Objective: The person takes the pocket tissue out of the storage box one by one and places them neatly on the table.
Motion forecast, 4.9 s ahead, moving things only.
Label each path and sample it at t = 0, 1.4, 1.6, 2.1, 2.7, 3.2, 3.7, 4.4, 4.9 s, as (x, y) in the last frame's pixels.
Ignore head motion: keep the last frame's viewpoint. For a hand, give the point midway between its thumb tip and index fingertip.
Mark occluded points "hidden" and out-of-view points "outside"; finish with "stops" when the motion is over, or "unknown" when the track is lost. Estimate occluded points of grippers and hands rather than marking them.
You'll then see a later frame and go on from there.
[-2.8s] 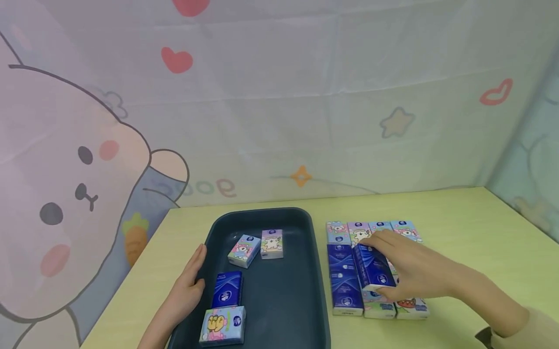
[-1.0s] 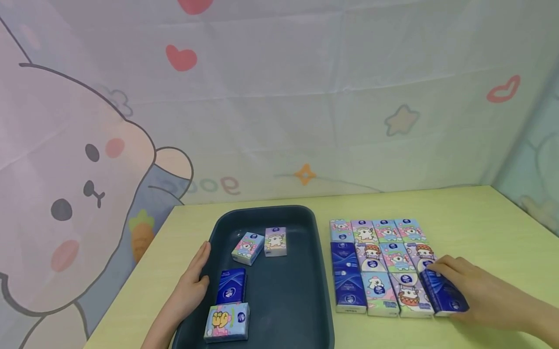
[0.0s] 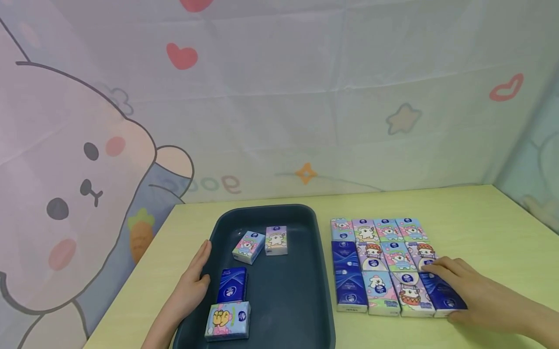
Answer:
right hand: (418, 285) (391, 273) (375, 267) (342, 257) (302, 248) (284, 237) (278, 232) (273, 233) (275, 238)

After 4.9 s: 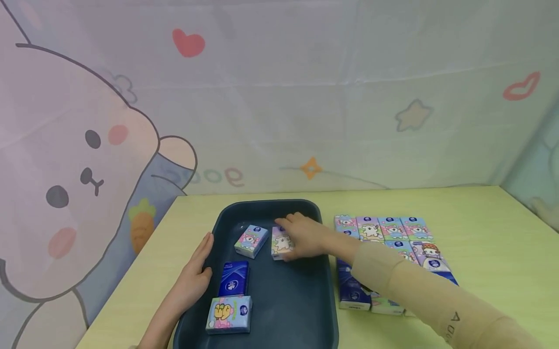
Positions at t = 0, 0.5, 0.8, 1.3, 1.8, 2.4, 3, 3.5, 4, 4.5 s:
lilac tissue pack with white puppy: (282, 242) (293, 245) (304, 252) (335, 273) (351, 293) (363, 319) (361, 330) stops
right hand: (278, 234) (287, 234) (297, 241) (324, 260) (336, 280) (343, 305) (341, 320) (342, 321) (343, 321) (331, 299)

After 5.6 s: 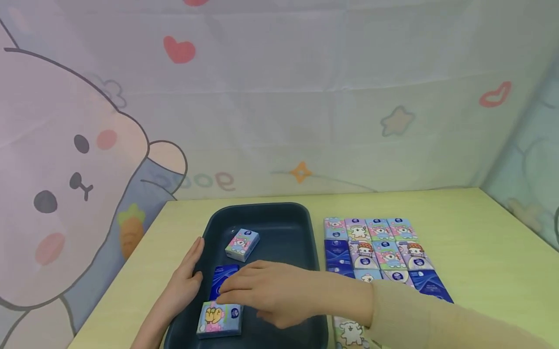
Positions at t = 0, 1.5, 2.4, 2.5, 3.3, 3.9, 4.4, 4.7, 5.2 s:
light blue tissue pack with yellow cartoon: (219, 319) (228, 332) (275, 304) (284, 296) (354, 300) (381, 319) (385, 329) stops
right hand: (240, 298) (230, 326) (266, 294) (275, 286) (337, 288) (360, 304) (362, 319) (360, 323) (358, 323)

